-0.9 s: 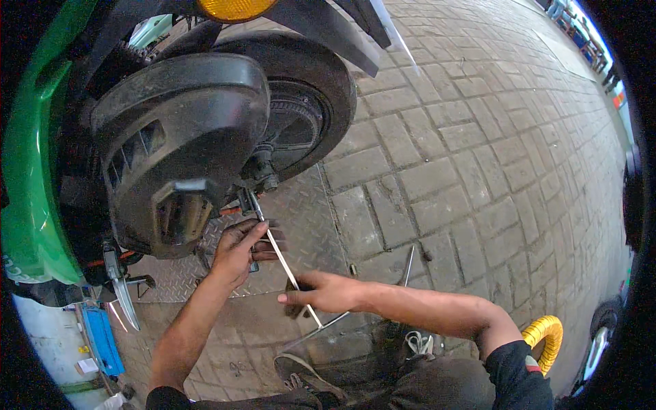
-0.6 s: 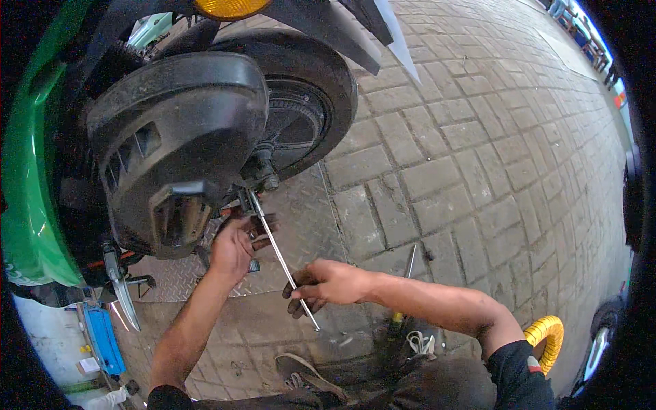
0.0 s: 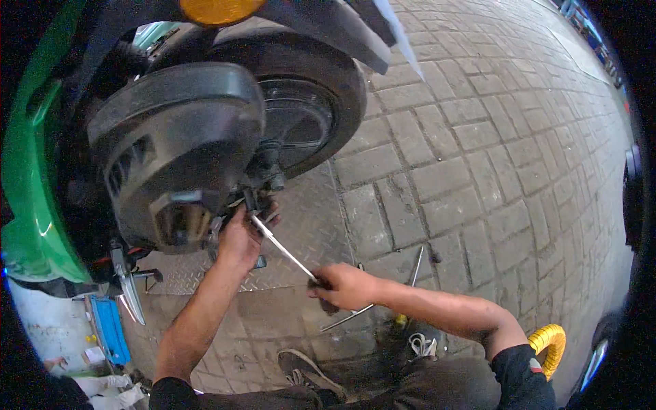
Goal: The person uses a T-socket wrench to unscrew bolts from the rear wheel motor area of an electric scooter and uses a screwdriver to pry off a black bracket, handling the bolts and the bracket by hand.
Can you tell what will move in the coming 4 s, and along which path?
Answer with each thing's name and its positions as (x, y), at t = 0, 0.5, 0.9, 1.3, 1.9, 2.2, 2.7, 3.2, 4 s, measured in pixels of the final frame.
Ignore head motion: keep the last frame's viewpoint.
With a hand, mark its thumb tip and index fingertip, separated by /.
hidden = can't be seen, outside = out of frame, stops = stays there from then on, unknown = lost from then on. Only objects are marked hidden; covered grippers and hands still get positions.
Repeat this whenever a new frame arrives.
metal T-socket wrench: (302, 266) (348, 324) (358, 327) (362, 333) (354, 328) (385, 282) (406, 270) (366, 261) (367, 265)
left hand: (245, 202)/(263, 196) (255, 330)/(252, 326) (162, 338)/(164, 337) (231, 295)/(229, 297) (239, 297)/(225, 295) (253, 297)/(239, 290) (313, 344)/(309, 334) (308, 341)/(304, 333) (166, 320)/(174, 300)
right hand: (310, 294)/(319, 287) (363, 340)/(361, 332) (370, 341)/(373, 325) (370, 342)/(374, 327) (367, 340)/(368, 326) (393, 299)/(397, 289) (411, 282)/(418, 270) (382, 270)/(379, 261) (396, 283)/(384, 259)

